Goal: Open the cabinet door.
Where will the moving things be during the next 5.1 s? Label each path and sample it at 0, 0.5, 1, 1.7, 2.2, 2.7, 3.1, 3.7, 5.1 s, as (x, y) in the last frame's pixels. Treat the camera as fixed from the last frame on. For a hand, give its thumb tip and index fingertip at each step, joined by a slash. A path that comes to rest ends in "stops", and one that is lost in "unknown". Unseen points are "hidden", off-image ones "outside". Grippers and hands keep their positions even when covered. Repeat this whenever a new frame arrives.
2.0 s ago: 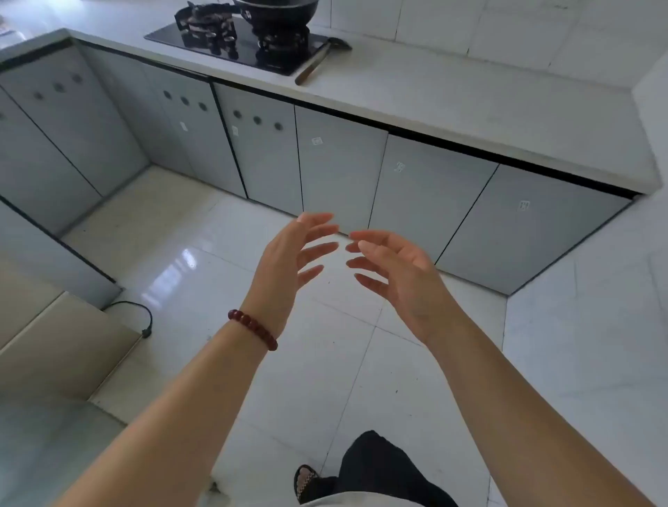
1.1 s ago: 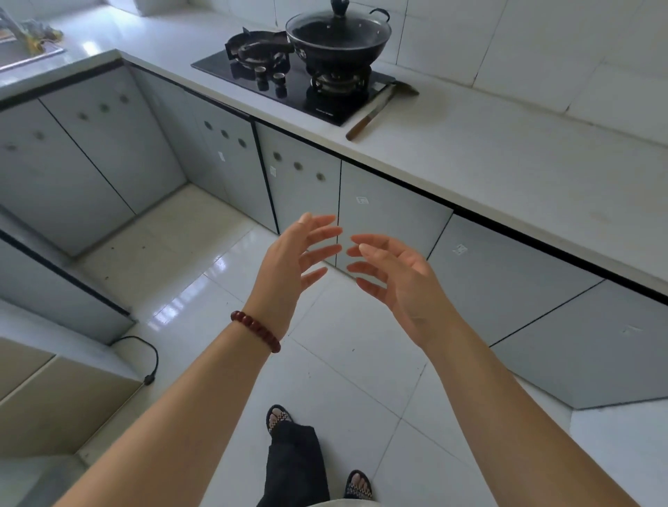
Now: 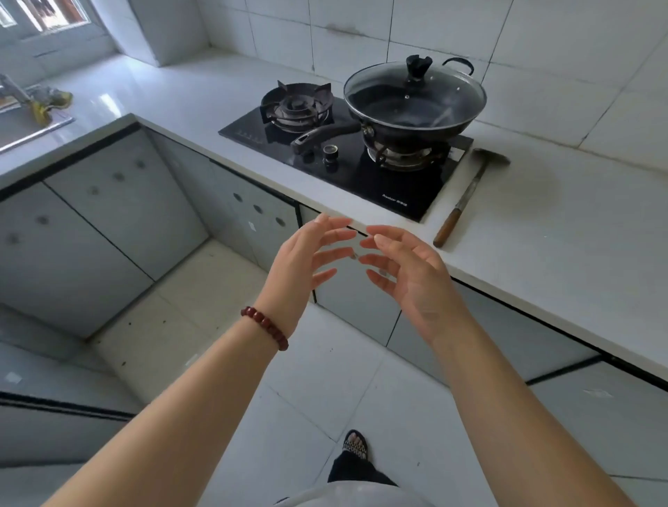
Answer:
gray cabinet door with black trim: (608, 423) (608, 423) (608, 423) (608, 423) (608, 423) (608, 423) (608, 423) (608, 423) (623, 434)
left hand: (322, 213)/(355, 222) (367, 143)/(392, 157) (413, 131)/(428, 153) outside outside outside outside (605, 379)/(630, 383) (585, 378)/(597, 368)
right hand: (373, 238)/(365, 230) (397, 176)/(390, 170) (421, 165)/(418, 160) outside outside outside outside (629, 400)/(640, 389) (588, 385)/(615, 363)

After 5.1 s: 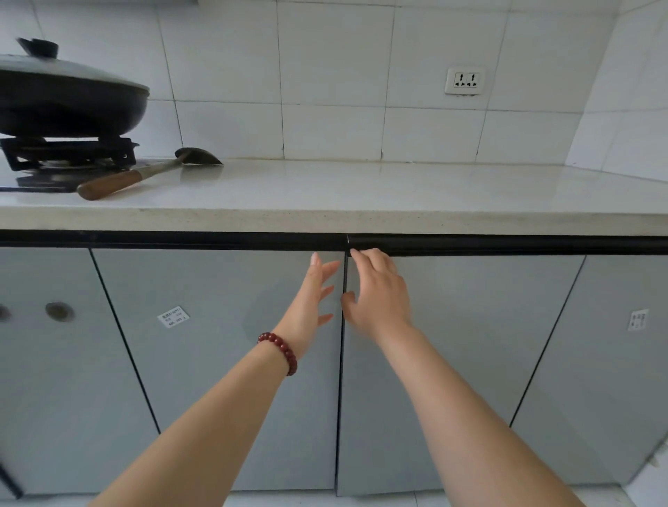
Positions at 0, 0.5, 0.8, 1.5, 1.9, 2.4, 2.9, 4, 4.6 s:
gray cabinet door with black trim: (444, 366) (452, 382) (452, 391) (451, 407) (445, 421) (471, 438) (524, 471) outside (574, 384)
left hand: (315, 253)/(339, 257) (324, 247)/(346, 242) (317, 251)/(345, 249) (321, 255)/(362, 246) (331, 256)/(382, 254) (362, 271)/(419, 272) (459, 323)/(533, 321) outside (621, 346)/outside
right hand: (350, 290)/(355, 248) (364, 326)/(363, 273) (368, 322)/(370, 273) (403, 312)/(385, 259) (425, 329)/(399, 276) (472, 342)/(448, 271) (626, 399)/(590, 303) outside outside

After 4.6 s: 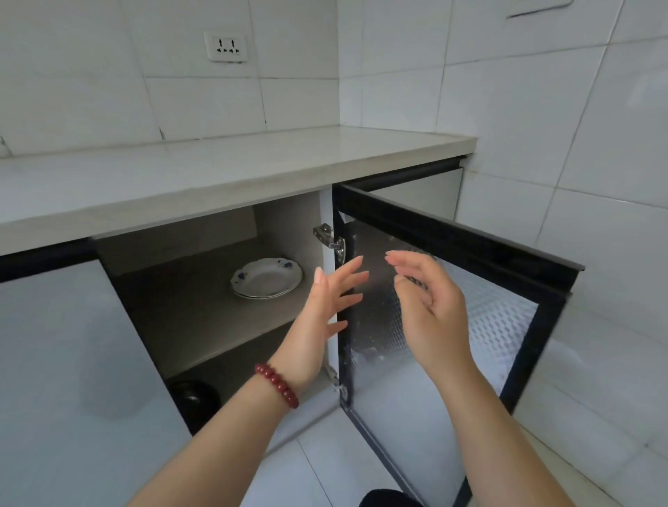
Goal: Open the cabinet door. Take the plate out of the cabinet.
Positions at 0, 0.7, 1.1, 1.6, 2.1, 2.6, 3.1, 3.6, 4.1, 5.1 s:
left hand: (323, 269)/(366, 256) (264, 253)/(301, 250) (227, 262)/(256, 256) (249, 277)/(271, 274) (229, 286)/(249, 282) (236, 287)/(251, 282) (251, 291)/(250, 283) (268, 308)/(264, 290) (268, 310)/(263, 294) (266, 318)/(263, 302)
right hand: (400, 279)/(383, 256) (309, 277)/(304, 262) (272, 264)/(267, 252) (291, 278)/(285, 272) (295, 292)/(290, 285) (283, 300)/(277, 287) (286, 302)/(281, 287) (286, 302)/(279, 293) (282, 300)/(277, 295) (279, 313)/(279, 305)

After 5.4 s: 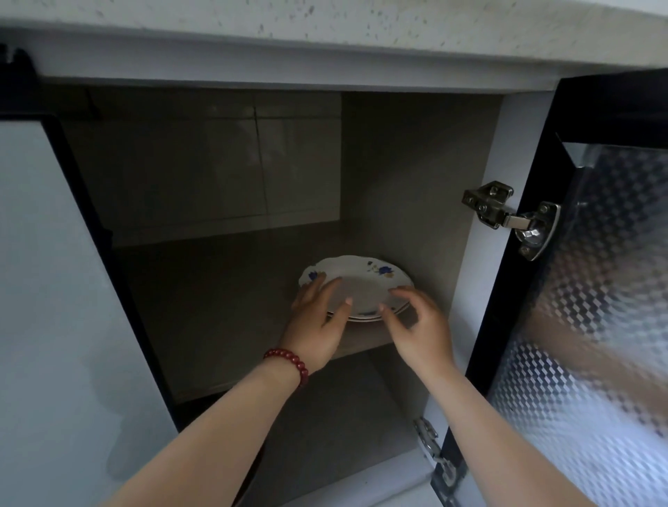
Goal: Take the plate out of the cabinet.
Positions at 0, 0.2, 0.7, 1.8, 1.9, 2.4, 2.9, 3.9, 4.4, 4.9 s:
stack of white plates with blue flowers: (356, 289) (358, 287) (357, 287) (355, 306) (355, 308) (353, 311) (353, 317) (375, 331) hidden hidden
left hand: (348, 298)/(341, 274) (342, 283)/(331, 262) (306, 259)/(321, 261) (268, 266)/(292, 294) (270, 273)/(291, 302) (280, 282)/(303, 317) (303, 293)/(310, 306) (312, 329)/(318, 328) unknown
right hand: (380, 308)/(387, 292) (381, 299)/(391, 282) (380, 299)/(400, 277) (403, 320)/(414, 290) (406, 320)/(420, 295) (424, 297)/(410, 300) (410, 299)/(405, 306) (449, 332)/(437, 328) unknown

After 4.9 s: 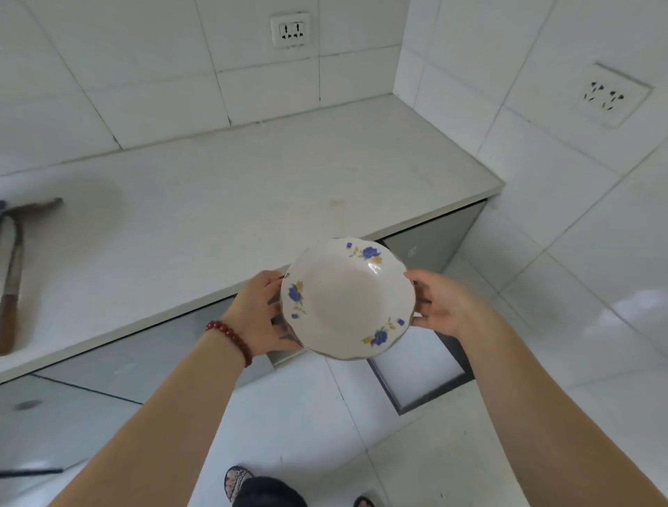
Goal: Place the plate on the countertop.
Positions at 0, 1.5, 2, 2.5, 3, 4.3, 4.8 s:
stack of white plates with blue flowers: (348, 298) (30, 402) outside outside hidden hidden hidden
left hand: (286, 282)/(306, 285) outside outside unknown
right hand: (402, 281)/(397, 282) (116, 335)/(119, 331) outside outside unknown

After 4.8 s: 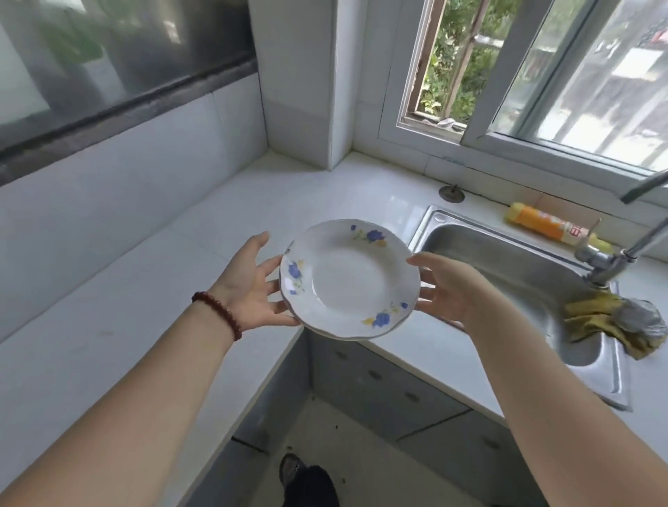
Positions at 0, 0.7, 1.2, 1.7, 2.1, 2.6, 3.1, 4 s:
stack of white plates with blue flowers: (350, 279) (262, 200) (254, 177) (255, 169) (258, 172) (259, 177) stops
left hand: (274, 237)/(296, 257) (193, 175)/(218, 193) (201, 160)/(220, 170) (210, 155)/(223, 162) (214, 158)/(227, 165) (216, 166)/(227, 175) (216, 169)/(226, 180) (213, 164)/(218, 177)
right hand: (406, 265)/(401, 265) (302, 187)/(302, 188) (284, 166)/(284, 168) (282, 159)/(281, 160) (286, 163)/(284, 163) (287, 166)/(285, 168) (286, 168)/(284, 170) (282, 163)/(286, 166)

